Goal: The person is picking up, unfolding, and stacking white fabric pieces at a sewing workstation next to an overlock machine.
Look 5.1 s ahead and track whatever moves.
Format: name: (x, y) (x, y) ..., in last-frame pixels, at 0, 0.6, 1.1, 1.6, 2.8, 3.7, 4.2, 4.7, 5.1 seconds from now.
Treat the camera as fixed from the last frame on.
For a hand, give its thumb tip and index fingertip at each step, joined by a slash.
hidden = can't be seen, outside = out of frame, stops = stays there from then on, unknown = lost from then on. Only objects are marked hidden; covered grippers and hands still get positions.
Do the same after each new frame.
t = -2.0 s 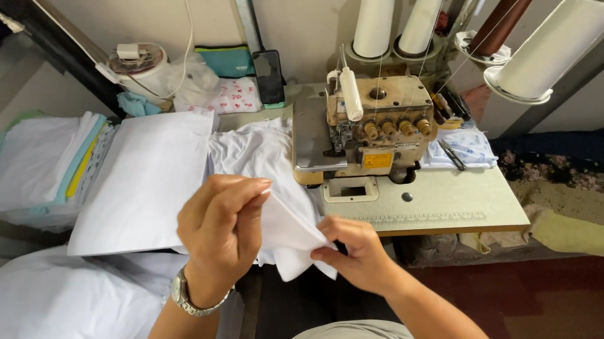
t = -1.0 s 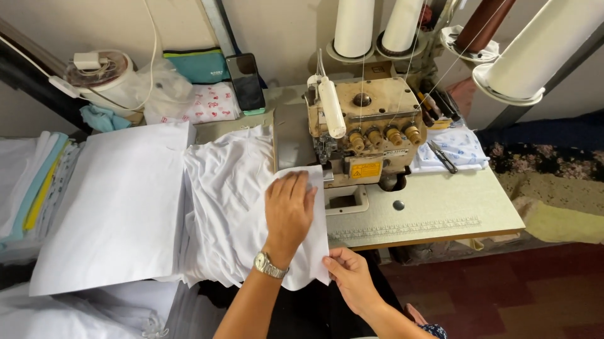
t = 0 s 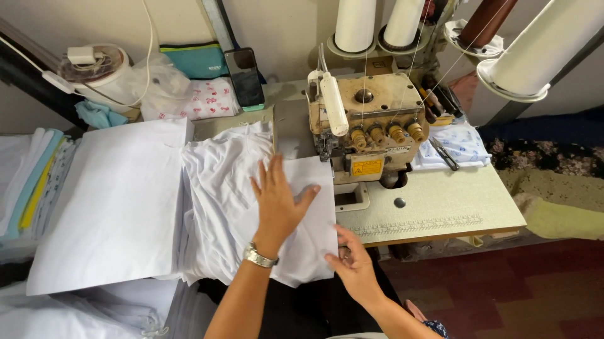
white fabric piece: (294, 224) (290, 234) (280, 223) (273, 225) (288, 222) (293, 216) (293, 211) (295, 199) (296, 187)
left hand: (316, 187)/(282, 155) (241, 239)/(244, 219) (269, 242)/(263, 230) (298, 315)/(302, 312) (299, 186)/(301, 184) (297, 180)/(299, 177) (298, 170)/(300, 168) (300, 155)/(292, 155) (297, 161)/(297, 155)
right hand: (328, 257)/(332, 232) (330, 308)/(324, 307) (314, 289)/(305, 283) (313, 288)/(302, 286) (330, 270)/(328, 268) (331, 269)/(331, 269) (332, 261)/(333, 260) (330, 242)/(330, 241) (329, 226)/(329, 225)

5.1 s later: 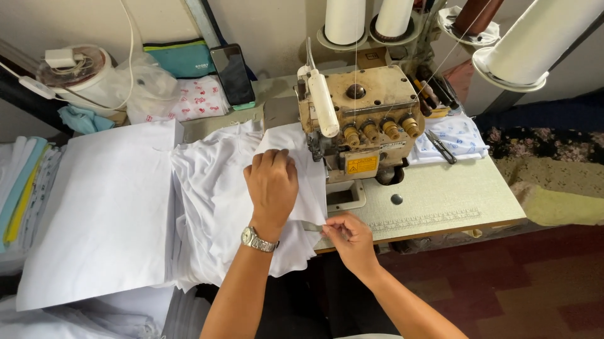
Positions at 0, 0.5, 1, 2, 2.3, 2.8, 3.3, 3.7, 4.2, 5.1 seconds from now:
white fabric piece: (288, 188) (286, 176) (286, 167) (279, 153) (274, 158) (275, 207) (313, 208) (286, 239) (288, 288) (266, 232)
left hand: (287, 161)/(288, 156) (285, 164)/(284, 145) (284, 149)/(280, 131) (268, 135)/(265, 130) (255, 136)/(254, 132) (247, 190)/(244, 181) (308, 215)/(303, 211) (265, 210)/(274, 210) (262, 272)/(298, 238) (185, 202)/(192, 181)
right hand: (323, 227)/(324, 226) (321, 204)/(322, 202) (322, 182)/(322, 180) (333, 213)/(330, 199) (330, 221)/(325, 212) (307, 209)/(305, 181) (340, 172)/(337, 171) (311, 270)/(313, 260) (300, 264)/(287, 228) (320, 173)/(326, 174)

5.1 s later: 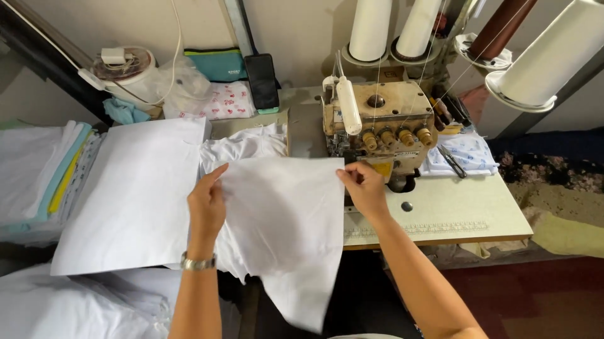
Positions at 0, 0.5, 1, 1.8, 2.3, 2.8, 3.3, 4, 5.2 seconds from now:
white fabric piece: (285, 221) (283, 213) (289, 206) (294, 210) (289, 219) (286, 223) (294, 218) (302, 212) (304, 208)
left hand: (217, 186)/(225, 168) (325, 199)/(322, 176) (324, 187)/(320, 166) (320, 242)/(319, 225) (317, 304)/(324, 300) (272, 292)/(272, 287) (304, 190)/(305, 188) (312, 177)/(312, 174) (313, 172)/(315, 170)
right hand: (338, 173)/(343, 174) (331, 198)/(343, 186) (338, 200)/(345, 194) (326, 268)/(316, 263) (326, 275)/(315, 273) (334, 267)/(329, 264) (329, 266)/(331, 266) (334, 260)/(335, 260) (339, 257)/(339, 255)

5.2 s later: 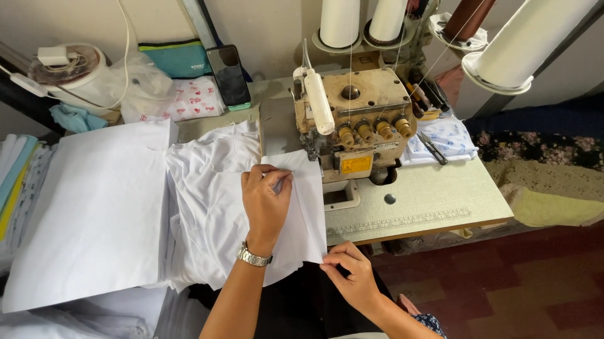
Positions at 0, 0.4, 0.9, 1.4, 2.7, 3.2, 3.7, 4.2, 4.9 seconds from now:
white fabric piece: (281, 215) (284, 206) (281, 195) (278, 185) (271, 168) (272, 170) (268, 177) (273, 206) (304, 215)
left hand: (288, 175)/(290, 173) (287, 159)/(282, 163) (285, 168)/(284, 166) (285, 167)/(281, 150) (273, 140)/(263, 127) (264, 140)/(261, 135) (247, 148)/(240, 138) (256, 211)/(240, 193) (284, 232)/(275, 230)
right hand: (322, 263)/(323, 262) (321, 245)/(321, 244) (319, 224)/(320, 222) (319, 205)/(318, 204) (320, 175)/(317, 164) (324, 219)/(319, 212) (323, 224)/(318, 223) (301, 208)/(299, 182) (332, 175)/(327, 169)

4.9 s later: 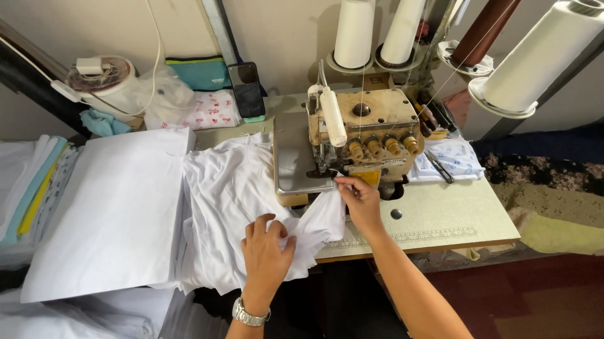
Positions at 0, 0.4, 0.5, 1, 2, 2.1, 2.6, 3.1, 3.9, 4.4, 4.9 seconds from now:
white fabric piece: (311, 224) (315, 234) (315, 247) (321, 267) (224, 222) (225, 221) (229, 216) stops
left hand: (292, 239)/(284, 237) (305, 235)/(313, 226) (312, 239)/(319, 226) (247, 298)/(251, 292) (157, 190)/(144, 175) (161, 217)/(158, 204) (147, 282)/(147, 271) (136, 280)/(132, 268) (128, 280)/(127, 269) stops
right hand: (340, 187)/(335, 181) (337, 227)/(337, 185) (322, 243)/(312, 206) (400, 240)/(398, 236) (217, 217)/(204, 192) (216, 244)/(208, 219) (200, 254)/(192, 245) (143, 275)/(149, 269) (139, 276)/(140, 268) stops

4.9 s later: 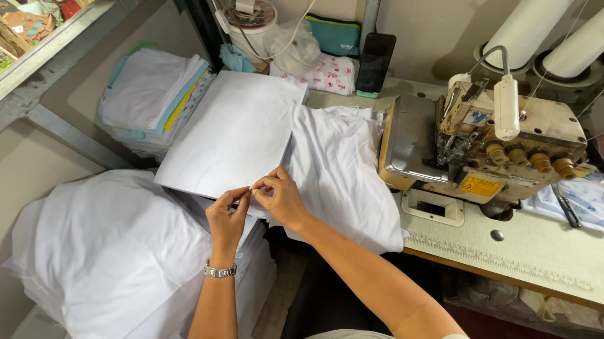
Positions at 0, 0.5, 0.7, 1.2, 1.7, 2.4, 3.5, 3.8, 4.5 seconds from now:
white fabric piece: (233, 132) (233, 133) (234, 133) (234, 132) (235, 135) (237, 140) (404, 280) (383, 257) (374, 213)
left hand: (248, 193)/(250, 189) (251, 194)/(251, 191) (252, 194)/(252, 190) (246, 192)/(247, 189) (244, 186)/(244, 182) (172, 143)/(171, 144) (428, 220)/(433, 209) (416, 205)/(421, 196) (447, 163)/(428, 159)
right hand: (254, 192)/(255, 189) (255, 194)/(256, 192) (257, 194)/(256, 192) (268, 203)/(265, 193) (276, 210)/(263, 200) (282, 212)/(261, 199) (433, 264)/(421, 224) (423, 285)/(433, 291) (402, 258)/(404, 263)

